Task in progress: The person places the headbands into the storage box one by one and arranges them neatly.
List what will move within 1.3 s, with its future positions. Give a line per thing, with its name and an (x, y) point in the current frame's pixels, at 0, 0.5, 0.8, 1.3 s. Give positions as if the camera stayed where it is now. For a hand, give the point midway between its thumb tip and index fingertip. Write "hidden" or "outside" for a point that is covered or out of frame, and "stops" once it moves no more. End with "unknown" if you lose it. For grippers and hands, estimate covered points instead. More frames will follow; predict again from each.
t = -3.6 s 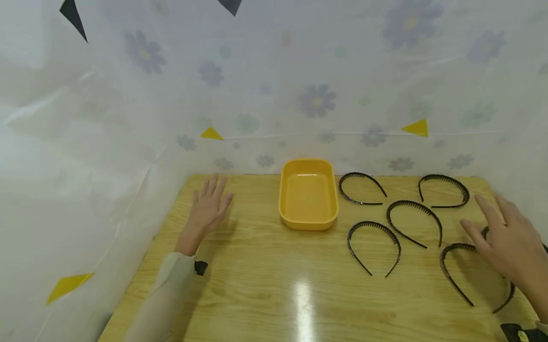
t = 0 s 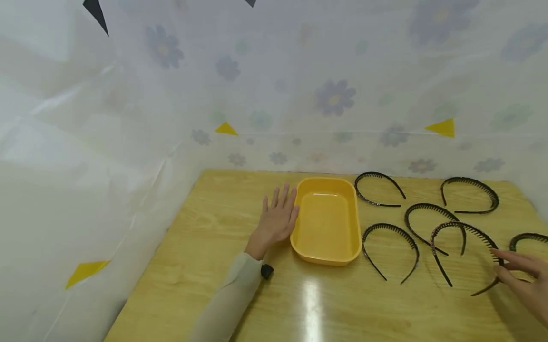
black toothed headband: (467, 254) (434, 240) (421, 232) hidden
right hand: (495, 255) (466, 243) (451, 230) unknown

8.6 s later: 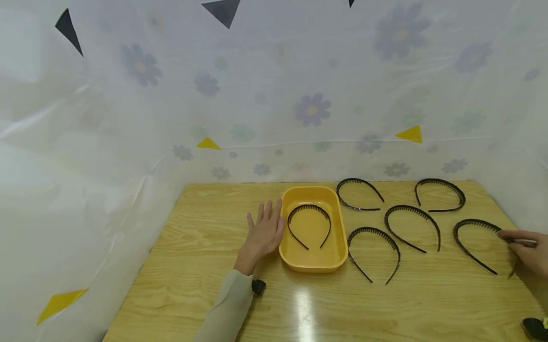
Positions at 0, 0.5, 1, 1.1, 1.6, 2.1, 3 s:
black toothed headband: (485, 245) (477, 238) (468, 231) (467, 230) (448, 226) (436, 220) (392, 204)

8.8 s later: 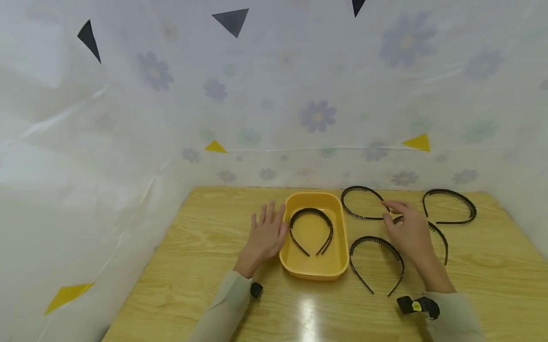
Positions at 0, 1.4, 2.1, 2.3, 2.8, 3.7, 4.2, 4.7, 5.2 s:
black toothed headband: (450, 206) (450, 206) (448, 207) (449, 207) (454, 211) (461, 212) (463, 207) (453, 204) (434, 202)

